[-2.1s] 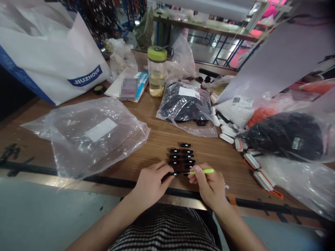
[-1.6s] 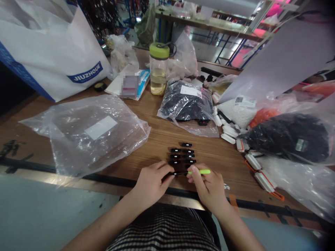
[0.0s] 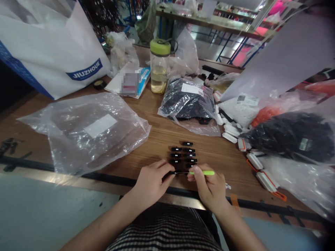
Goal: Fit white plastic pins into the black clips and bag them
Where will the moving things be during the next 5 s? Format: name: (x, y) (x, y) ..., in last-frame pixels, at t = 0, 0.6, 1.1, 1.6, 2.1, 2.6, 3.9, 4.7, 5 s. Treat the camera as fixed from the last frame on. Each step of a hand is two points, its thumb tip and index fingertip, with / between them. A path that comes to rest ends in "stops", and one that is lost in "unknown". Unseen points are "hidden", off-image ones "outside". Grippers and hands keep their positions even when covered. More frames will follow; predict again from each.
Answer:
green-handled tweezers: (201, 173) (218, 148) (206, 140) (201, 143) (199, 143) (192, 149) (203, 146) (204, 150) (200, 151)
left hand: (172, 175)/(175, 174) (171, 163)/(173, 162) (174, 150)/(179, 145) (175, 149)/(179, 147) (175, 150)/(178, 147) (174, 150)/(178, 148) (173, 147)/(176, 146) (174, 157)/(177, 153) (173, 157)/(177, 156)
right hand: (195, 170)/(189, 174) (210, 143)/(204, 148) (204, 134)/(198, 141) (198, 138)/(192, 144) (195, 139)/(190, 145) (187, 146)/(185, 152) (198, 143)/(193, 147) (198, 147)/(192, 152) (194, 149)/(190, 154)

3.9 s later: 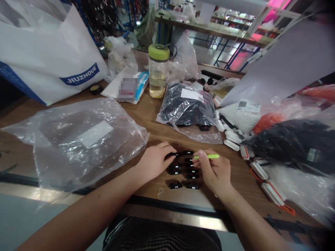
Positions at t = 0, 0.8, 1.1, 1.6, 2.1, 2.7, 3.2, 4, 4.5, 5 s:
green-handled tweezers: (205, 157) (206, 161) (203, 162) (202, 163) (206, 165) (201, 164) (213, 165) (201, 168) (200, 167) (202, 168)
black plastic clip: (175, 166) (175, 166) (175, 166) (174, 165) (174, 165) (174, 166) (173, 158) hidden hidden hidden
left hand: (173, 156)/(176, 155) (174, 168)/(177, 164) (173, 168)/(177, 166) (174, 168)/(176, 168) (173, 168)/(178, 167) (173, 168)/(177, 167) (170, 160)/(172, 157) (174, 172)/(175, 171) stops
right hand: (200, 153)/(194, 157) (200, 158)/(194, 163) (196, 160)/(191, 165) (195, 160)/(190, 165) (197, 161)/(192, 167) (195, 162)/(190, 166) (205, 160)/(198, 164) (197, 166)/(191, 170) stops

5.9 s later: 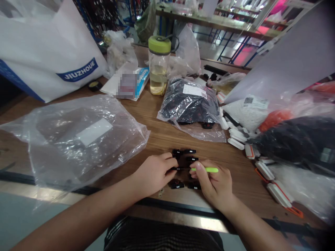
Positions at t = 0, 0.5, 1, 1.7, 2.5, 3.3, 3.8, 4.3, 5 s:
green-handled tweezers: (203, 169) (207, 168) (204, 168) (232, 149) (215, 152) (216, 153) (213, 152) (218, 153) (219, 154)
left hand: (175, 171)/(179, 170) (174, 171)/(177, 171) (174, 171)/(178, 171) (182, 158)/(183, 156) (187, 154)/(191, 152) (187, 154)/(189, 153) (187, 154)/(189, 153) (187, 154)/(189, 153) (186, 151)/(188, 150)
right hand: (196, 166)/(192, 172) (201, 165)/(195, 168) (197, 164)/(193, 170) (227, 143)/(216, 150) (210, 147)/(203, 151) (210, 148)/(204, 153) (208, 148)/(203, 153) (213, 147)/(206, 152) (213, 149)/(206, 153)

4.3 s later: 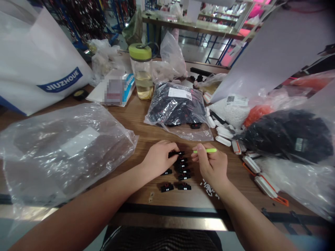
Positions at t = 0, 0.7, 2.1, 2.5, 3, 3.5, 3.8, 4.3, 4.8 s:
black plastic clip: (182, 160) (182, 160) (179, 157) (179, 156) (179, 156) (179, 157) (179, 156) (178, 152) (178, 152)
left hand: (176, 156)/(177, 155) (175, 153)/(176, 152) (177, 158)/(178, 157) (177, 159)/(178, 157) (177, 158)/(178, 157) (177, 158)/(178, 157) (177, 158)/(177, 157) (179, 169)/(179, 167) (180, 166)/(180, 162)
right hand: (198, 146)/(193, 152) (198, 148)/(193, 153) (197, 148)/(192, 154) (193, 149)/(189, 155) (198, 147)/(193, 153) (198, 146)/(193, 153) (195, 147)/(191, 153) (198, 149)/(196, 159) (194, 150)/(192, 158)

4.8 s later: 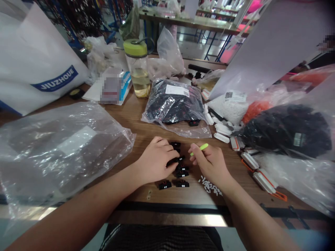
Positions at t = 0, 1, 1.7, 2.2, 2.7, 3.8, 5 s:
green-handled tweezers: (197, 151) (200, 151) (202, 151) (200, 152) (199, 151) (206, 155) (204, 158)
black plastic clip: (178, 160) (179, 159) (178, 159) (178, 159) (178, 158) (177, 152) (177, 152)
left hand: (178, 163)/(178, 159) (180, 162)/(179, 160) (179, 161)/(179, 159) (179, 161)/(179, 160) (179, 161)/(179, 160) (180, 170)/(181, 168) (180, 166)/(180, 166)
right hand: (192, 146)/(190, 155) (194, 147)/(190, 154) (195, 147)/(192, 154) (194, 147)/(191, 154) (192, 147)/(190, 155) (199, 150)/(196, 159) (197, 153)/(193, 160)

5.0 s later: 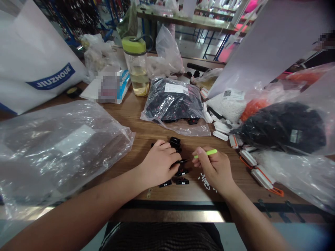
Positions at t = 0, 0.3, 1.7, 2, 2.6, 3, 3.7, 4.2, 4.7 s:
green-handled tweezers: (204, 155) (203, 156) (208, 157) (208, 156) (215, 159) (209, 160) (211, 159) (209, 159) (205, 159)
black plastic clip: (181, 162) (180, 161) (181, 162) (181, 162) (179, 157) (177, 152) stops
black plastic clip: (182, 172) (182, 172) (182, 172) (182, 172) (182, 172) (180, 172) (182, 165) stops
left hand: (180, 163)/(180, 164) (180, 163)/(180, 164) (181, 164)/(179, 163) (181, 163)/(179, 164) (178, 158)/(178, 158) (185, 176)/(179, 172) (182, 166)/(177, 167) stops
right hand: (197, 151)/(192, 157) (196, 152)/(192, 159) (201, 151)/(196, 158) (200, 152)/(195, 158) (206, 153)/(199, 160) (201, 155)/(200, 167) (203, 153)/(198, 162) (201, 155)/(196, 162) (198, 155)/(193, 162)

